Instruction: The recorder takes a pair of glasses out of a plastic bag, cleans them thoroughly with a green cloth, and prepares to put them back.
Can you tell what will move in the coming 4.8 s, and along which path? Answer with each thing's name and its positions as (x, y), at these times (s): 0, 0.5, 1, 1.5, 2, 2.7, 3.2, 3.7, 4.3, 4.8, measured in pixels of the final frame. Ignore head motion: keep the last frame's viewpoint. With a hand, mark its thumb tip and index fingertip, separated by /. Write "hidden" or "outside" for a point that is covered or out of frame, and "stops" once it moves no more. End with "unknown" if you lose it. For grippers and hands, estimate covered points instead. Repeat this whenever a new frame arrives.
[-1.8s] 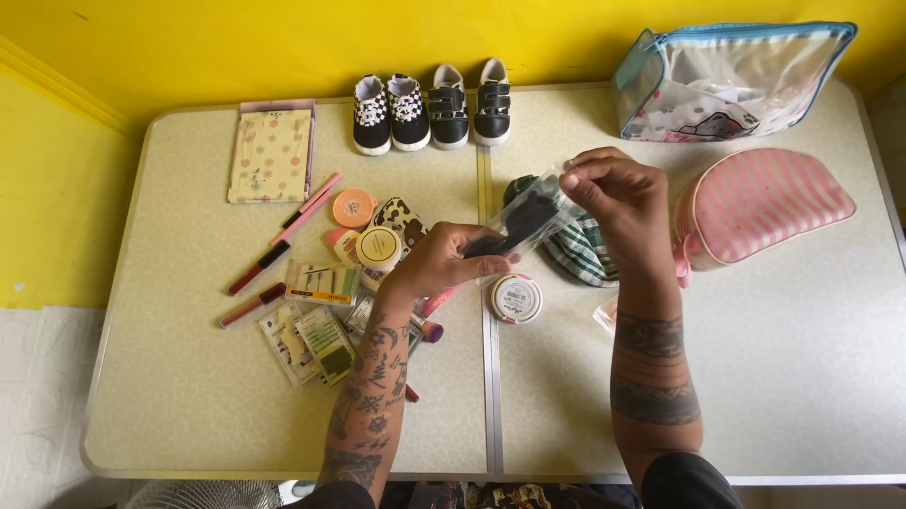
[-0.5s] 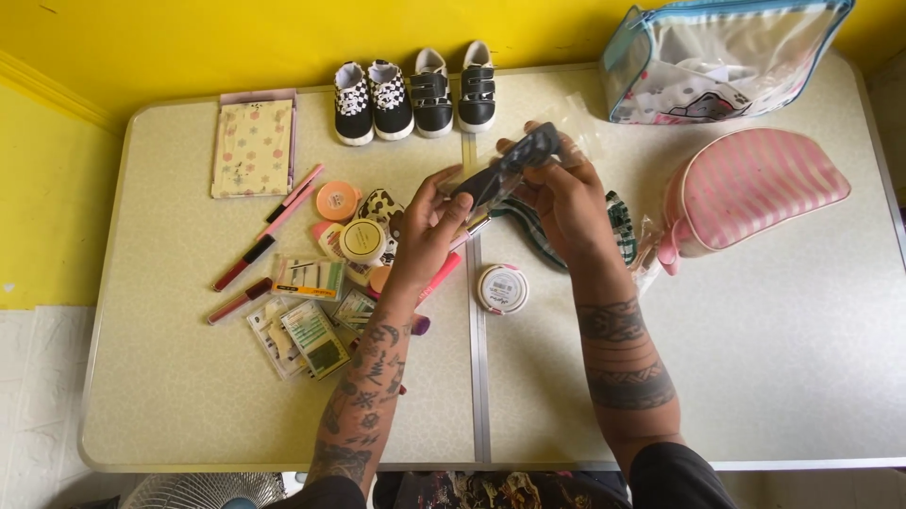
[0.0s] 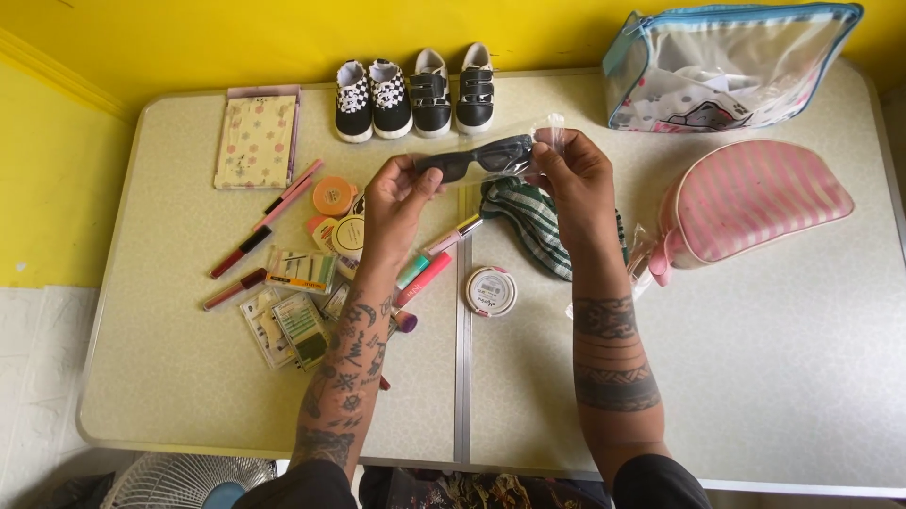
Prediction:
black sunglasses in clear sleeve: (477, 157) (462, 141) (456, 142) stops
amber-framed glasses: (637, 264) (637, 264) (637, 264) (637, 264) (633, 290) (544, 269) (446, 218) (469, 200) (456, 201) (454, 208)
clear plastic bag: (638, 269) (638, 269) (638, 269) (638, 269) (630, 289) (545, 255) (451, 210) (486, 188) (471, 195) (474, 202)
green plaid cloth: (541, 226) (541, 226) (541, 226) (476, 244) (513, 251) stops
left hand: (437, 171)/(434, 162) (432, 145)/(425, 143) (429, 143)/(412, 134) (351, 213)/(340, 201) (584, 292)/(578, 255) (528, 236)/(534, 216) (439, 189)/(438, 182) (479, 225)/(467, 188) (446, 218)/(448, 181) (465, 226)/(450, 178)
right hand: (541, 145)/(535, 139) (497, 172)/(507, 140) (492, 185)/(504, 148) (532, 196)/(545, 176) (668, 241)/(685, 241) (555, 236)/(561, 205) (465, 230)/(472, 187) (541, 170)/(555, 142) (534, 185)/(535, 176) (544, 193)/(559, 177)

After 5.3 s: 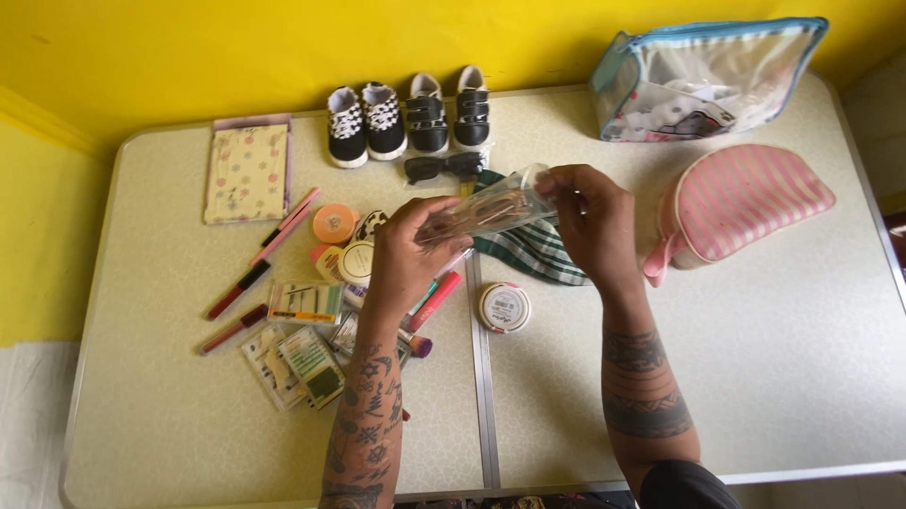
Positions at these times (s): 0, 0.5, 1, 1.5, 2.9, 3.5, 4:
amber-framed glasses: (481, 215) (473, 219) (481, 218) (552, 179) (428, 212) (446, 229) (441, 224)
clear plastic bag: (488, 211) (486, 215) (484, 218) (449, 203) (514, 293) stops
left hand: (471, 242)/(459, 200) (464, 236)/(458, 203) (470, 248)/(465, 206) (423, 222)/(416, 191) (418, 229)/(401, 183) (442, 220)/(434, 189) (403, 219)/(397, 199)
right hand: (556, 190)/(548, 184) (527, 213)/(528, 201) (520, 221)/(516, 196) (604, 191)/(608, 180) (473, 230)/(474, 214) (466, 243)/(464, 227) (528, 187)/(523, 183)

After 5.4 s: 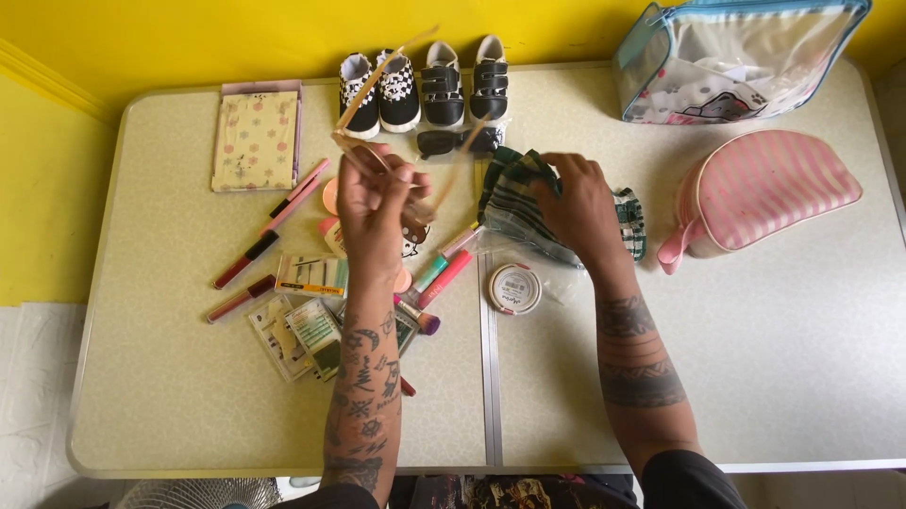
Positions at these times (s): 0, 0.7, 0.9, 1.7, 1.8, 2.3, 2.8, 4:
amber-framed glasses: (385, 177) (425, 183) (433, 181) (496, 136) (513, 136) (557, 199) (545, 203) (549, 195)
green plaid cloth: (545, 212) (617, 188) (629, 170) (515, 171) (523, 179) (608, 170) (591, 174) (585, 171)
left hand: (407, 170)/(394, 154) (451, 192)/(418, 140) (455, 194)/(425, 133) (476, 194)/(485, 146) (484, 203)/(503, 166) (547, 238)/(530, 180) (540, 236)/(534, 172) (543, 230)/(535, 178)
right hand: (532, 184)/(539, 161) (604, 153)/(650, 134) (630, 143)/(656, 122) (541, 181)/(524, 177) (519, 187)/(526, 165) (614, 150)/(603, 137) (604, 156)/(598, 136) (612, 150)/(593, 134)

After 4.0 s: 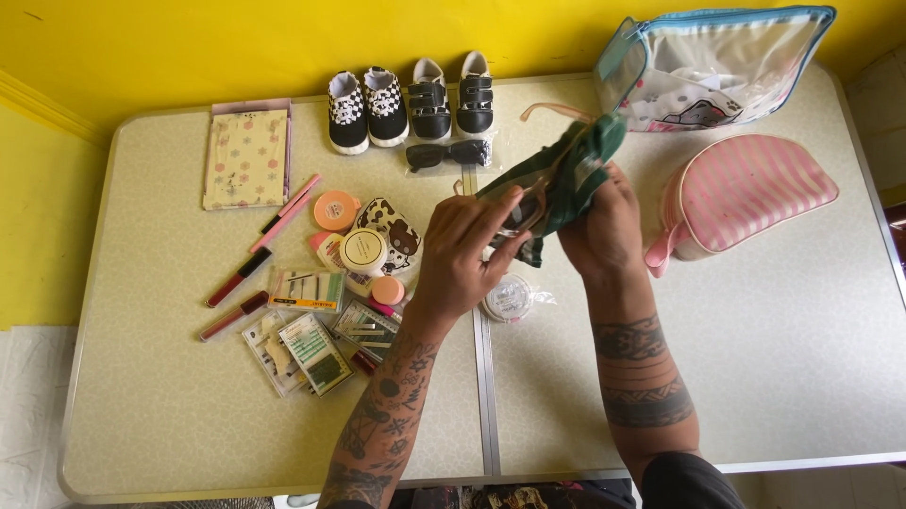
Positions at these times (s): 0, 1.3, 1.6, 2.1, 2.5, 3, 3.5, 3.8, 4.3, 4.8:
amber-framed glasses: (531, 205) (531, 147) (510, 155) (518, 152) (527, 152) (532, 155) (510, 159) (534, 212) (529, 214) (526, 209)
green plaid cloth: (562, 181) (518, 200) (509, 212) (514, 209) (517, 212) (522, 211) (562, 197) (564, 188) (566, 191) (573, 189)
left hand: (527, 239)/(516, 189) (498, 233)/(494, 183) (497, 241)/(492, 187) (497, 236)/(495, 179) (493, 236)/(495, 188) (497, 236)/(500, 189) (494, 226)/(483, 171) (524, 245)/(533, 189) (529, 245)/(519, 188) (524, 239)/(517, 183)
right hand: (590, 158)/(571, 144) (514, 200)/(503, 191) (501, 214)/(496, 208) (507, 207)/(499, 202) (509, 207)/(503, 202) (510, 209)/(504, 199) (596, 153)/(568, 167) (574, 168)/(554, 161) (585, 171)/(577, 161) (579, 174)/(573, 166)

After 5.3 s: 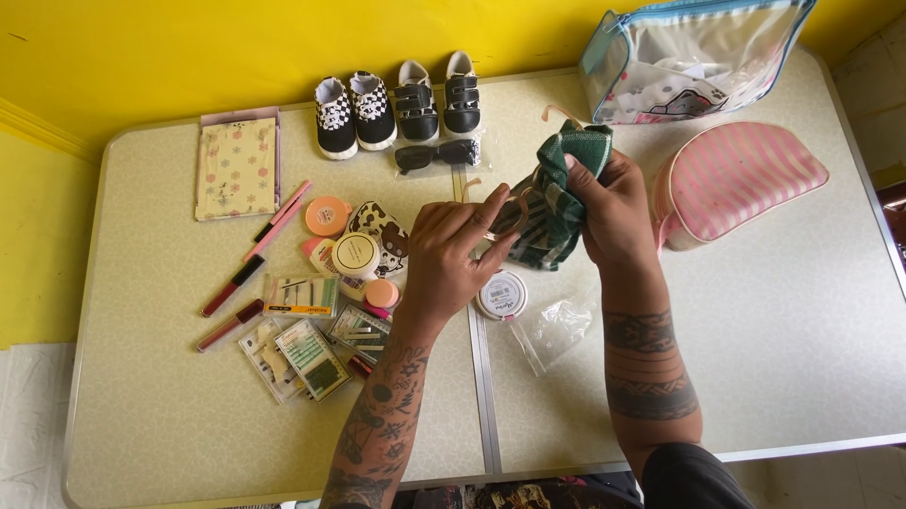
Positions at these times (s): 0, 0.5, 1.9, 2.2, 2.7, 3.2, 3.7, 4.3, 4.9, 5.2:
amber-framed glasses: (515, 209) (517, 209) (508, 210) (509, 210) (511, 211) (520, 203) (491, 183) (464, 173) (417, 194) (439, 192)
green plaid cloth: (561, 191) (558, 195) (541, 201) (553, 200) (553, 196) (559, 188) (531, 201) (548, 200) (492, 223) (529, 210)
left hand: (515, 238)/(504, 183) (516, 240)/(505, 184) (513, 238)/(499, 183) (514, 241)/(503, 189) (513, 242)/(499, 189) (518, 229)/(506, 183) (483, 215)/(481, 178) (478, 222)/(394, 152) (430, 195)/(424, 166) (447, 208)/(438, 168)
right hand: (568, 162)/(555, 156) (571, 157)/(556, 154) (547, 168)/(533, 164) (567, 157)/(553, 157) (570, 155)/(553, 151) (583, 146)/(564, 147) (570, 163)/(548, 161) (598, 168)/(569, 153) (506, 203)/(489, 195) (567, 172)/(544, 168)

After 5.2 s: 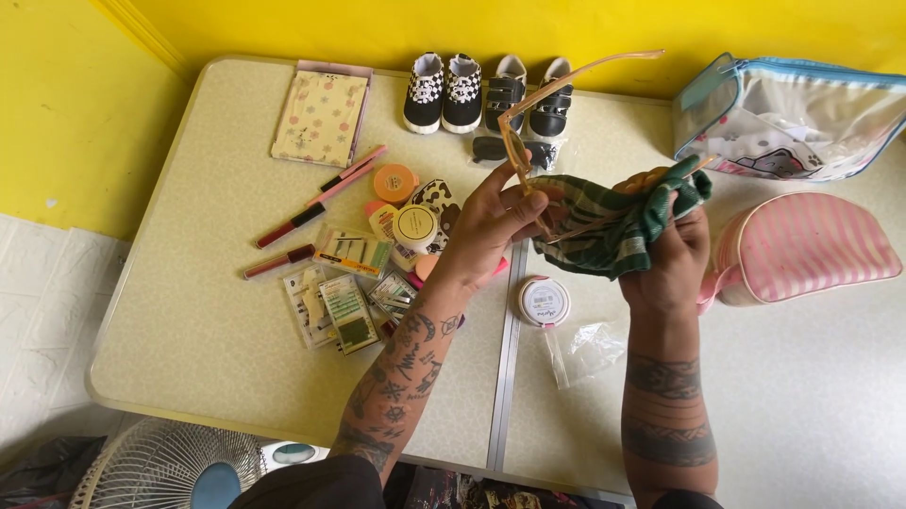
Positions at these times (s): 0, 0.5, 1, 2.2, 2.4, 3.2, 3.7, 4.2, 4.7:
amber-framed glasses: (528, 181) (531, 174) (523, 168) (528, 186) (524, 183) (520, 181) (523, 183) (517, 178) (508, 175)
green plaid cloth: (616, 221) (625, 218) (587, 218) (652, 218) (618, 216) (596, 220) (617, 219) (605, 219) (567, 227)
left hand: (535, 197)/(531, 158) (538, 192)/(535, 150) (526, 180)/(526, 146) (534, 197)/(536, 163) (531, 193)/(531, 160) (530, 191)/(519, 152) (535, 195)/(523, 154) (528, 189)/(515, 151) (519, 186)/(506, 151)
right hand: (668, 193)/(644, 183) (670, 186)/(645, 180) (580, 211)/(570, 203) (710, 181)/(682, 175) (654, 186)/(628, 184) (624, 193)/(600, 195) (656, 188)/(628, 185) (635, 191)/(612, 190) (579, 205)/(558, 204)

